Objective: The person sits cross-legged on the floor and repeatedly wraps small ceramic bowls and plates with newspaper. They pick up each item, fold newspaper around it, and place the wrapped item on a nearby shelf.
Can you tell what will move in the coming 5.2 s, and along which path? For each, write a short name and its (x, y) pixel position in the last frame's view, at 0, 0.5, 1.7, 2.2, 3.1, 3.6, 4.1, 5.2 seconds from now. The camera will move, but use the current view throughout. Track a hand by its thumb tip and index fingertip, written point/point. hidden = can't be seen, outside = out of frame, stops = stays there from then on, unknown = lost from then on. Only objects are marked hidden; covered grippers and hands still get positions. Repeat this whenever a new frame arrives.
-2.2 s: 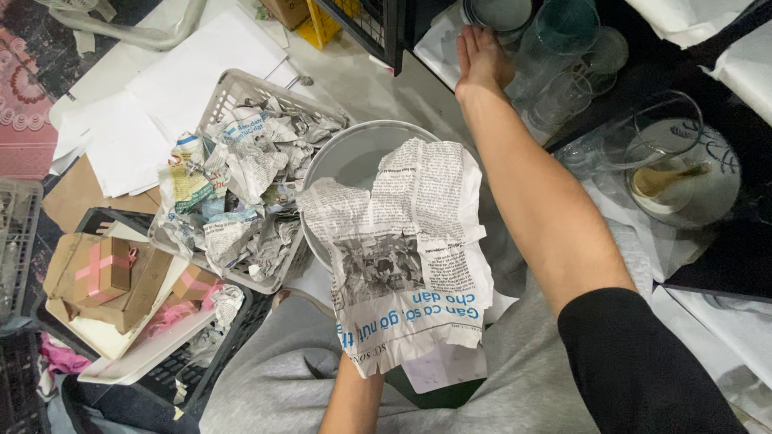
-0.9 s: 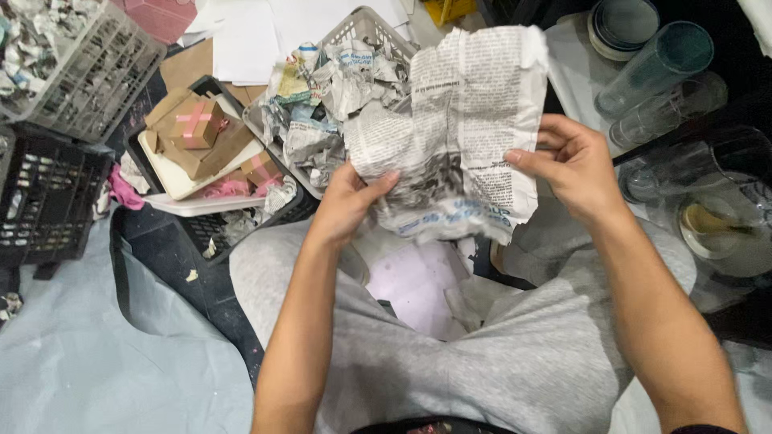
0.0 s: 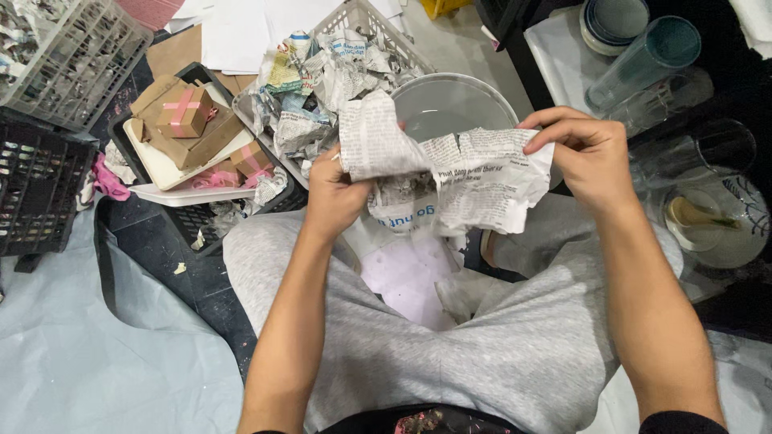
printed newspaper sheet: (437, 175) (450, 168) (467, 166) (455, 163) (449, 179) (449, 189) (449, 212) (447, 176)
left hand: (374, 172)/(387, 150) (361, 206)/(408, 183) (440, 196)/(451, 168) (423, 181)/(391, 117) (429, 200)/(433, 182) (389, 152)/(426, 157) (426, 198)/(438, 195) (410, 163)/(417, 151)
right hand: (543, 148)/(528, 146) (555, 155)/(531, 146) (498, 149)/(536, 81) (477, 176)/(471, 156) (474, 171)/(470, 149) (487, 199)/(467, 191) (479, 234)/(467, 214) (472, 188)/(466, 164)

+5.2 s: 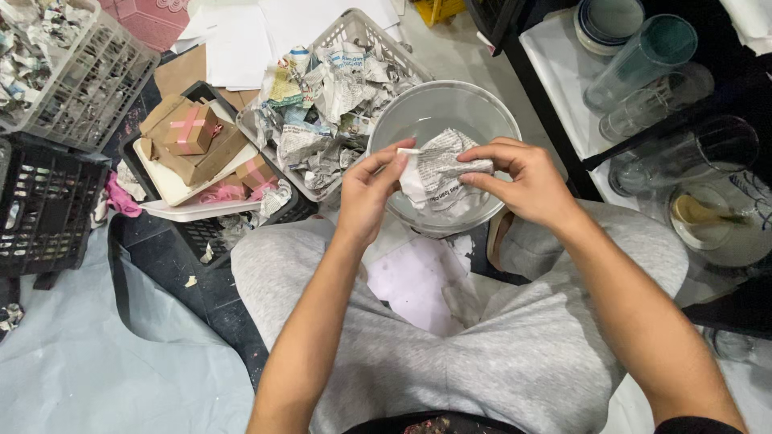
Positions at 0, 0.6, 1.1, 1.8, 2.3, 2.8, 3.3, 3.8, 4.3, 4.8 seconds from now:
printed newspaper sheet: (442, 172) (446, 169) (438, 167) (450, 193) (451, 193) (443, 178) (445, 174) (448, 189) (463, 198) (457, 196)
left hand: (405, 162)/(410, 149) (391, 170)/(407, 133) (387, 160)/(389, 142) (451, 204)/(451, 180) (445, 207)/(442, 177) (423, 183)/(425, 165) (446, 206)/(430, 164) (441, 195)/(448, 171) (445, 199)/(456, 200) (425, 183)/(434, 181)
right hand: (467, 183)/(459, 160) (477, 182)/(469, 159) (472, 188)/(465, 165) (451, 199)/(442, 174) (468, 187)/(462, 151) (471, 193)/(458, 160) (470, 189)/(461, 155) (464, 194)/(464, 169) (468, 188)/(468, 166) (469, 180)/(472, 158)

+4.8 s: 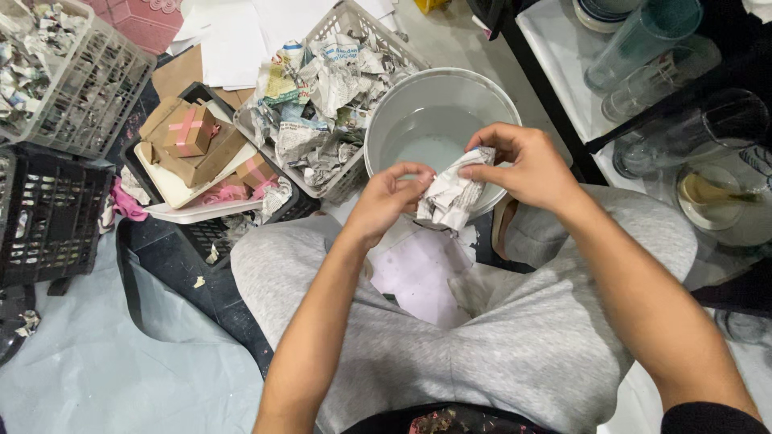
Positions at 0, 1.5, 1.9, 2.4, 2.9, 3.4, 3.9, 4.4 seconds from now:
printed newspaper sheet: (455, 189) (432, 184) (426, 189) (427, 181) (436, 167) (427, 165) (399, 126) (331, 136)
left hand: (423, 177)/(433, 175) (425, 178)/(432, 164) (419, 176)/(431, 164) (424, 175)/(434, 155) (412, 177)/(430, 145) (428, 183)/(420, 150) (406, 155)/(393, 146) (363, 142)/(349, 137)
right hand: (466, 173)/(468, 150) (434, 217)/(424, 186) (429, 212)/(417, 182) (440, 188)/(429, 174) (448, 183)/(449, 161) (445, 184)/(438, 160) (416, 126)/(410, 108) (352, 136)/(346, 135)

